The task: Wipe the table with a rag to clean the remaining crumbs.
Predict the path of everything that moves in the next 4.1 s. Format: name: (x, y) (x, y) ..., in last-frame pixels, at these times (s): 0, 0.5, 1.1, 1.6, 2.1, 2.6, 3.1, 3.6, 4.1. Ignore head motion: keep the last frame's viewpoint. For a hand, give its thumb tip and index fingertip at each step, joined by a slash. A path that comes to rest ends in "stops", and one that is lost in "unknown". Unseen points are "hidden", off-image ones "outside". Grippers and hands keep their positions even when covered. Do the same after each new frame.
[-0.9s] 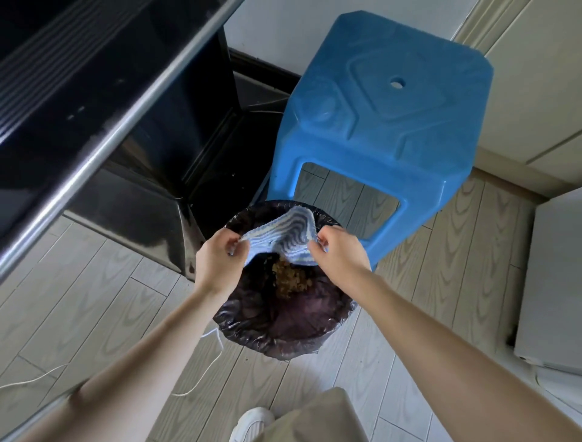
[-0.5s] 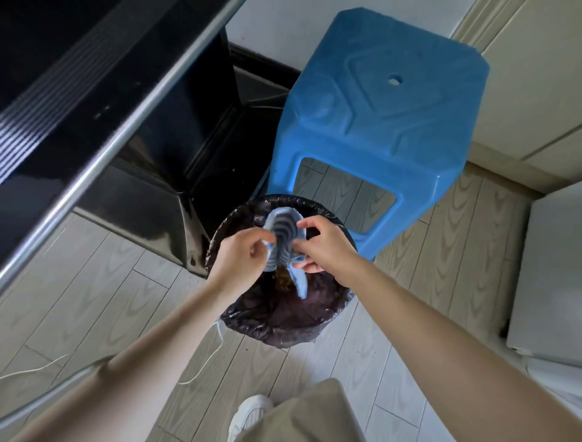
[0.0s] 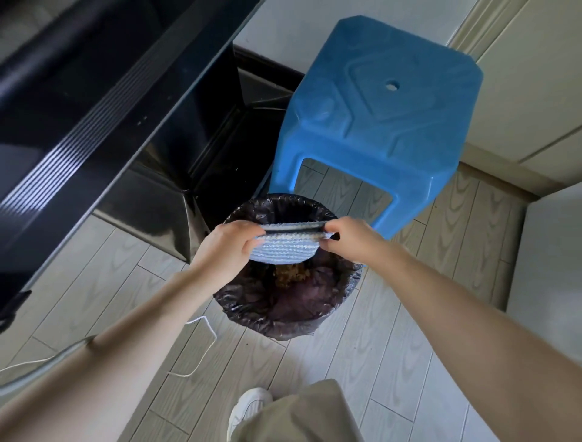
blue and white striped rag: (287, 242) (287, 236) (444, 132) hidden hidden hidden hidden hidden outside
left hand: (259, 232)/(263, 228) (237, 228)/(248, 215) (217, 61)/outside unknown
right hand: (318, 245)/(327, 249) (322, 228)/(326, 228) outside unknown

